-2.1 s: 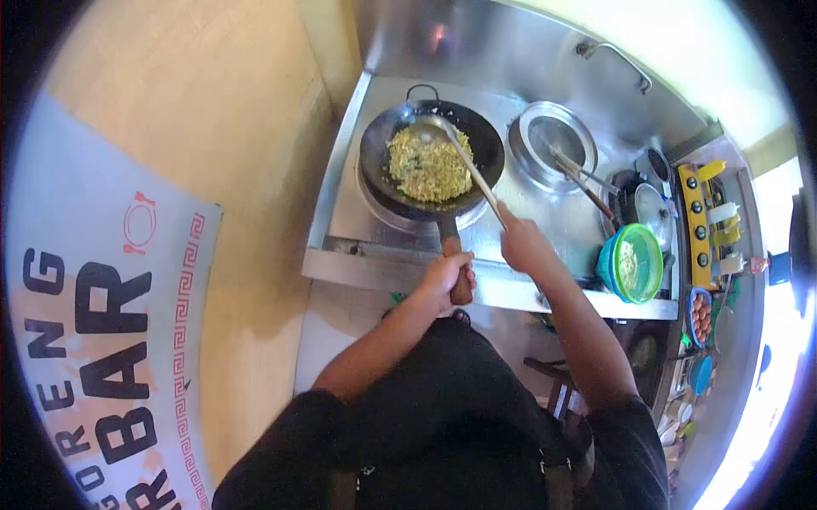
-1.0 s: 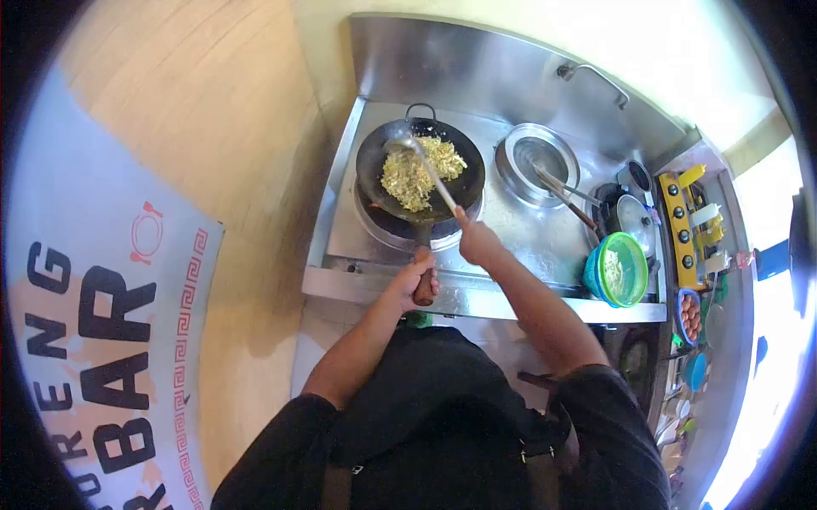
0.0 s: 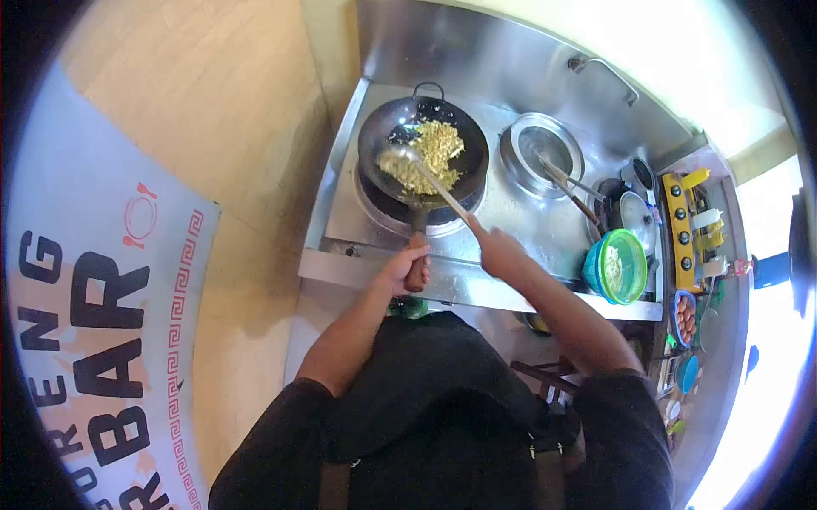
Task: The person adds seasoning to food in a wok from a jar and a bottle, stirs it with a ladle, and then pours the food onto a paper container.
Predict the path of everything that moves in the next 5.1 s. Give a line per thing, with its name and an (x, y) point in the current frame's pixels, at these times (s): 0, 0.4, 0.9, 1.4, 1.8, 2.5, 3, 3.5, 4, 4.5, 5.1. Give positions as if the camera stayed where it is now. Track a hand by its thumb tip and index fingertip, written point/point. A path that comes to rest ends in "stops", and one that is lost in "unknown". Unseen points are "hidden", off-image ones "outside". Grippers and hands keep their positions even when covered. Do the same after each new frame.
long-handled metal ladle: (440, 189) (517, 191) (444, 165) (514, 183) (466, 148) (494, 181) (450, 155) (491, 198) (452, 194) (443, 195) (493, 181)
left hand: (430, 247)/(427, 251) (450, 248)/(447, 251) (432, 252)/(428, 250) (446, 249)/(442, 253) (432, 252)/(431, 248) (441, 253)/(437, 249) (429, 253)/(427, 249) (456, 256)/(452, 259) (430, 256)/(428, 250) (425, 253)/(424, 254) (440, 254)/(439, 253)
right hand: (487, 242)/(477, 210) (578, 226)/(556, 202) (482, 217)/(475, 190) (580, 221)/(553, 197) (493, 198)/(488, 172) (554, 224)/(536, 201) (482, 204)/(474, 181) (537, 247)/(526, 212) (492, 249)/(484, 219) (490, 245)/(478, 216) (546, 228)/(532, 203)

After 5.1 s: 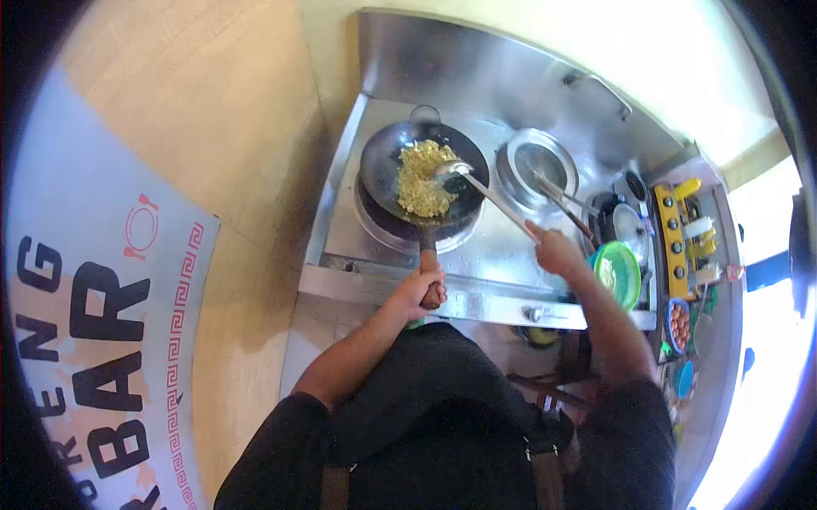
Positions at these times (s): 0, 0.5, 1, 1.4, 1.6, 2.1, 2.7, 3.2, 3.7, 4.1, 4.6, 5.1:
black wok with wooden handle: (424, 175) (425, 170) (425, 176) (424, 176) (428, 179) (420, 171) (420, 172) (426, 179) (424, 174) (431, 190) (424, 172) (429, 190)
long-handled metal ladle: (493, 199) (467, 227) (482, 230) (455, 233) (500, 205) (475, 185) (443, 179) (494, 226) (435, 185) (498, 204) (465, 164) (488, 205)
left hand: (441, 271)/(440, 269) (437, 270)/(435, 270) (448, 271)/(443, 270) (436, 273)/(432, 274) (456, 272)/(453, 271) (432, 274)/(428, 268) (432, 268)/(431, 266) (453, 270)/(449, 269) (419, 257)/(432, 266) (471, 285)/(467, 291) (436, 269)/(434, 268) (469, 282)/(465, 288)
right hand: (544, 244)/(530, 220) (515, 276)/(499, 244) (533, 279)/(519, 251) (496, 286)/(486, 255) (558, 246)/(539, 221) (494, 226)/(494, 204) (475, 227)/(472, 205) (543, 273)/(526, 241) (466, 236)/(462, 206) (560, 249)/(542, 223) (491, 220)/(489, 193) (554, 247)/(532, 222)

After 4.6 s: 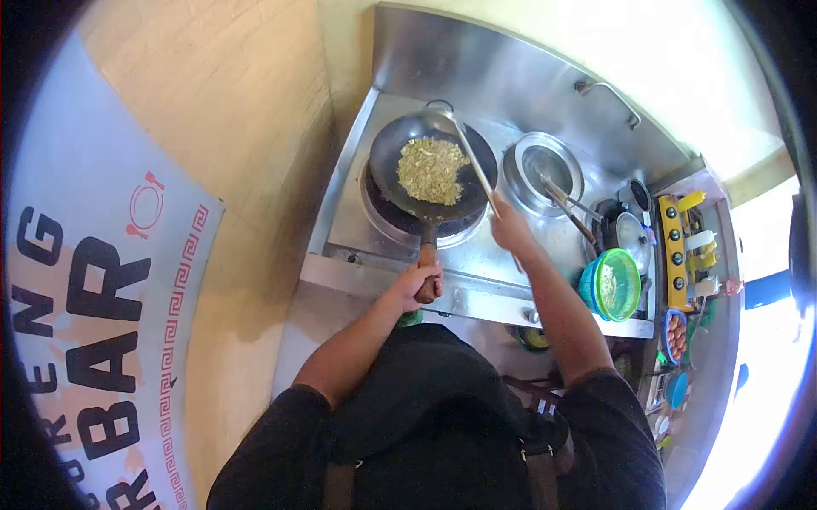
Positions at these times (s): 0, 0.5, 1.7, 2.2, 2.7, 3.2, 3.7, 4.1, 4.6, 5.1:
black wok with wooden handle: (433, 167) (439, 184) (437, 177) (434, 168) (442, 183) (431, 169) (436, 176) (432, 169) (436, 180) (433, 171)
long-handled metal ladle: (474, 162) (495, 202) (525, 196) (462, 175) (507, 205) (483, 215) (501, 223) (469, 198) (491, 221) (496, 190)
left hand: (440, 264)/(438, 263) (473, 278)/(469, 284) (456, 266)/(452, 270) (436, 267)/(433, 263) (458, 281)/(454, 286) (445, 268)/(441, 264) (460, 270)/(456, 273) (447, 261)/(443, 264) (454, 273)/(451, 278) (448, 268)/(444, 268)
right hand: (497, 218)/(496, 192) (559, 248)/(538, 222) (587, 240)/(565, 213) (480, 217)/(479, 192) (556, 254)/(544, 222) (524, 267)/(514, 237) (540, 273)/(532, 249) (503, 255)/(498, 225) (539, 270)/(524, 242) (528, 238)/(524, 212)

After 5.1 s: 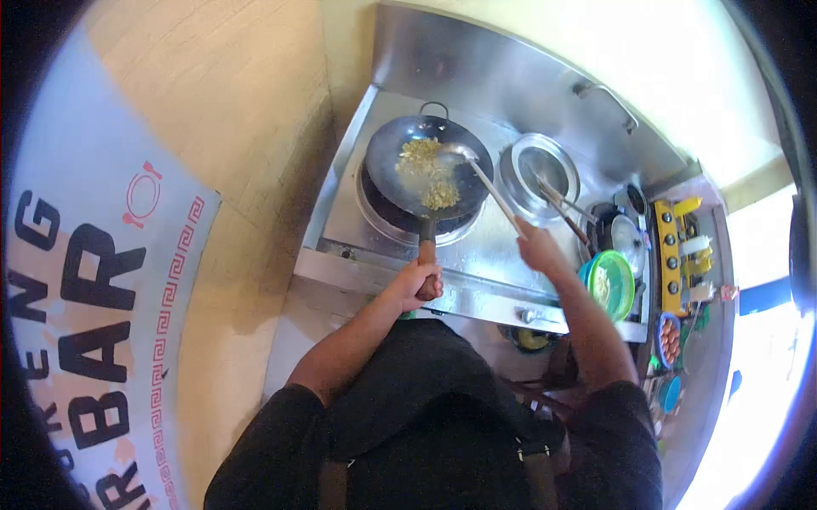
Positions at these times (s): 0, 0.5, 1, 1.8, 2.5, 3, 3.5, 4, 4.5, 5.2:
black wok with wooden handle: (429, 168) (432, 176) (429, 168) (436, 188) (433, 197) (431, 174) (428, 161) (433, 170) (425, 162) (425, 162)
long-handled metal ladle: (492, 189) (482, 216) (487, 193) (485, 245) (474, 238) (513, 209) (458, 172) (507, 194) (471, 192) (446, 202)
left hand: (441, 265)/(437, 264) (450, 271)/(447, 272) (442, 265)/(437, 262) (430, 280)/(427, 288) (431, 319)/(426, 321) (428, 269)/(428, 265) (422, 264)/(420, 255) (449, 261)/(447, 264) (429, 262)/(426, 260) (429, 258)/(427, 258)
right hand: (522, 237)/(519, 212) (530, 269)/(515, 241) (523, 243)/(520, 219) (542, 299)/(525, 263) (534, 307)/(519, 268) (571, 261)/(554, 233) (479, 223)/(477, 196) (566, 235)/(545, 208) (488, 225)/(491, 205) (484, 243)/(480, 220)

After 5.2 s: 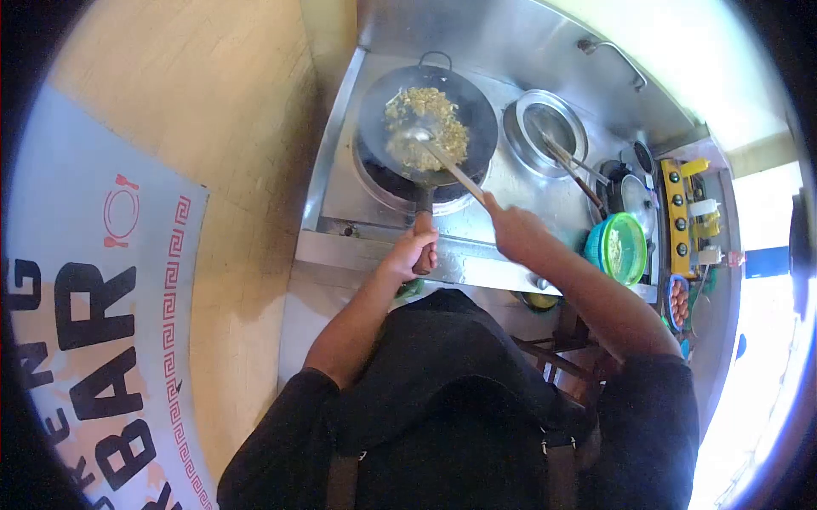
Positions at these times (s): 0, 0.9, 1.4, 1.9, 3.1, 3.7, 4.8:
black wok with wooden handle: (428, 127) (432, 143) (440, 149) (438, 139) (435, 164) (429, 127) (432, 128)
long-handled metal ladle: (456, 171) (485, 180) (494, 188) (472, 124) (503, 218) (485, 154) (472, 143)
left hand: (440, 232)/(439, 232) (461, 238)/(457, 246) (468, 249)/(464, 257) (451, 231)/(449, 232) (452, 288)/(448, 292) (430, 241)/(429, 233) (402, 283)/(414, 292)
right hand: (501, 215)/(494, 188) (526, 237)/(516, 202) (537, 251)/(526, 214) (498, 188)/(495, 161) (566, 286)/(547, 244) (511, 207)/(507, 178) (504, 186)/(494, 155)

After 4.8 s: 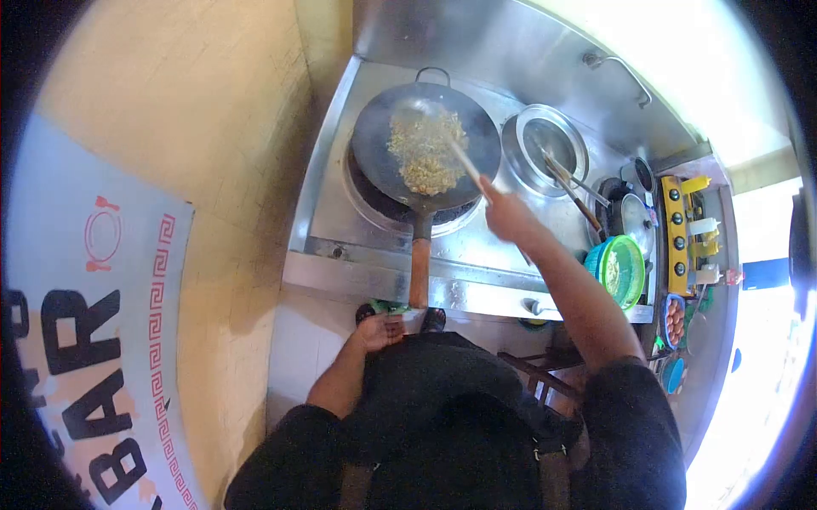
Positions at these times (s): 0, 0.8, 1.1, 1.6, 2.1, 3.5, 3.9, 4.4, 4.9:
black wok with wooden handle: (426, 148) (425, 154) (418, 171) (439, 156) (435, 146) (623, 308) (653, 396) (669, 409) (677, 414)
long-handled metal ladle: (468, 166) (468, 191) (529, 189) (483, 168) (470, 145) (645, 380) (650, 441) (659, 448) (663, 451)
left hand: (392, 307)/(405, 315) (446, 264)/(445, 270) (464, 275)/(460, 282) (461, 258)/(457, 266) (441, 259)/(431, 268) (526, 408)/(524, 401) (593, 430)/(595, 421) (627, 433)/(629, 426) (636, 448)/(637, 442)
right hand: (501, 212)/(492, 179) (524, 245)/(503, 213) (591, 239)/(571, 211) (535, 213)/(516, 188) (493, 206)/(488, 174) (602, 433)/(621, 413) (609, 470)/(625, 463) (630, 470)/(639, 467) (636, 472)/(644, 467)

